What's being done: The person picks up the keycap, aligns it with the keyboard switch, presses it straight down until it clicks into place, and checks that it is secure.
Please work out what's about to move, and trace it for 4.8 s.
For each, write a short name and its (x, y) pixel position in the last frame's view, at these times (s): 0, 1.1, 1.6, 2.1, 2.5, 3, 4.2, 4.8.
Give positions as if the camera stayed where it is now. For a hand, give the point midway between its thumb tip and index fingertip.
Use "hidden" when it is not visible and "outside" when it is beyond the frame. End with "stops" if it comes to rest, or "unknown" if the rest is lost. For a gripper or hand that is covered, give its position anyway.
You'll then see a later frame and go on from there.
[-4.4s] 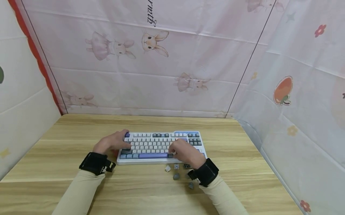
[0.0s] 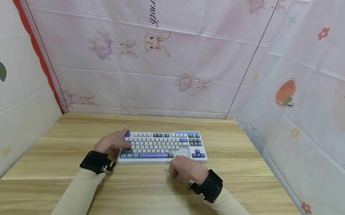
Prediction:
small gray keycap: (176, 176) (177, 166) (180, 153) (181, 151) stops
right hand: (175, 179) (174, 167) (176, 155) (177, 152) stops

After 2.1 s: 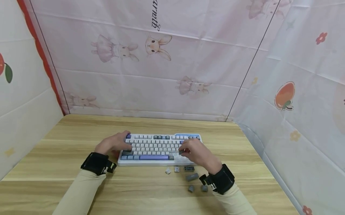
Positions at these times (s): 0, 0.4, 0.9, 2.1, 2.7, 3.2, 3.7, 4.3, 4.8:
small gray keycap: (181, 152) (182, 151) (182, 151) (181, 150) (181, 150) (177, 145) (175, 147) (174, 148) (174, 149)
right hand: (178, 154) (178, 153) (179, 153) (177, 152) (177, 152) (173, 146) (172, 148) (171, 149) (170, 150)

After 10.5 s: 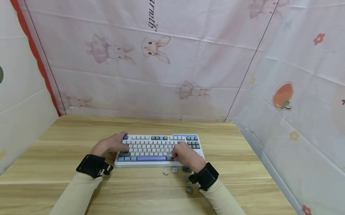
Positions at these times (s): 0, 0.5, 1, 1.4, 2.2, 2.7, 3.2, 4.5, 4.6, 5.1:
right hand: (172, 158) (171, 158) (170, 158) (172, 158) (172, 161) (171, 161) (172, 164) (181, 183) (181, 185) (183, 189)

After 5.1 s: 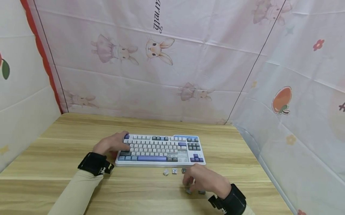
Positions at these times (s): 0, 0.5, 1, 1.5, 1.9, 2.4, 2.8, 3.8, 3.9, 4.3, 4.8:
small gray keycap: (188, 191) (188, 191) (187, 191) (186, 190) (186, 189) (186, 180) (187, 177) (185, 167) (185, 166) (184, 164) (184, 159)
right hand: (183, 189) (184, 192) (183, 193) (182, 193) (182, 191) (181, 184) (180, 181) (181, 168) (181, 167) (180, 165) (180, 161)

